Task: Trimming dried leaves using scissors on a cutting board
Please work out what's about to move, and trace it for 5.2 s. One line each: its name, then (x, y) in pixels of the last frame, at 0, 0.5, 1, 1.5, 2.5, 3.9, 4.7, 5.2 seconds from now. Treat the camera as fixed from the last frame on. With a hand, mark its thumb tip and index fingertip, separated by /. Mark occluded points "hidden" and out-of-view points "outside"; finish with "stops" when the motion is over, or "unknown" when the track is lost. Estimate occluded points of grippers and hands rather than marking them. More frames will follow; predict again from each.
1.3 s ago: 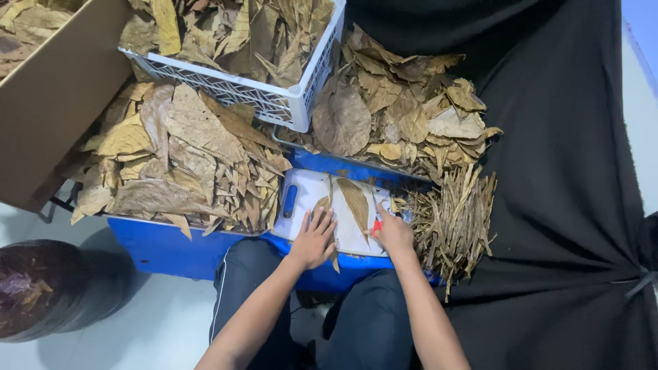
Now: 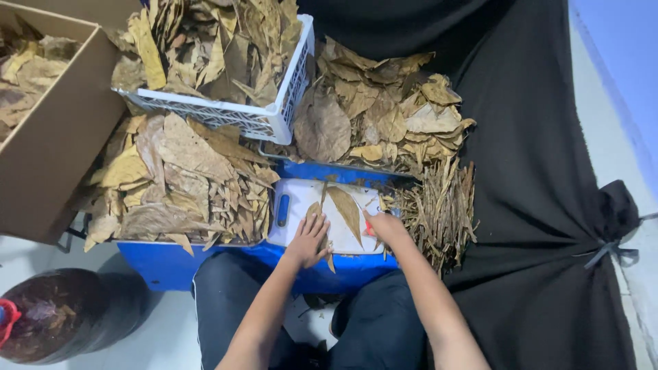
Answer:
broad dried leaf half: (345, 210) (345, 210) (345, 210) (345, 210) (318, 185) (311, 226) hidden hidden
narrow dried leaf half: (314, 214) (314, 214) (314, 214) (314, 214) (311, 226) (310, 231) hidden hidden
left hand: (330, 250)/(328, 221) (334, 251)/(330, 221) (333, 254)/(329, 222) (330, 251)/(327, 222) (312, 179)/(314, 190) (325, 244)/(320, 226) (235, 159)/(228, 139) (235, 147)/(224, 130)
right hand: (370, 229)/(365, 211) (374, 223)/(368, 215) (375, 224)/(369, 217) (349, 258)/(348, 239) (315, 238)/(323, 215) (317, 274)/(322, 255) (245, 214)/(245, 186) (310, 247)/(316, 223)

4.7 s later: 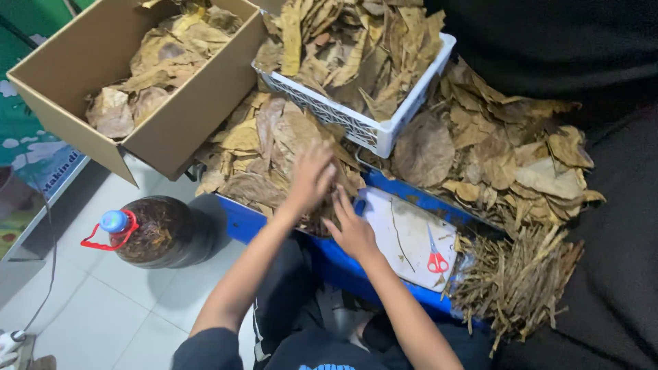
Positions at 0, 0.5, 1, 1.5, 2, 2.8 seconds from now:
thin leaf stem: (397, 234) (397, 234) (390, 247) hidden hidden hidden
left hand: (334, 170)/(335, 149) (339, 159)/(336, 141) (390, 272)/(394, 244) (548, 300)/(564, 274) (537, 273)/(546, 245) (496, 193)/(497, 175)
right hand: (326, 224)/(334, 197) (373, 273)/(386, 252) (391, 298)/(402, 282) (515, 321)/(539, 316) (471, 317)/(484, 303) (426, 274)/(432, 264)

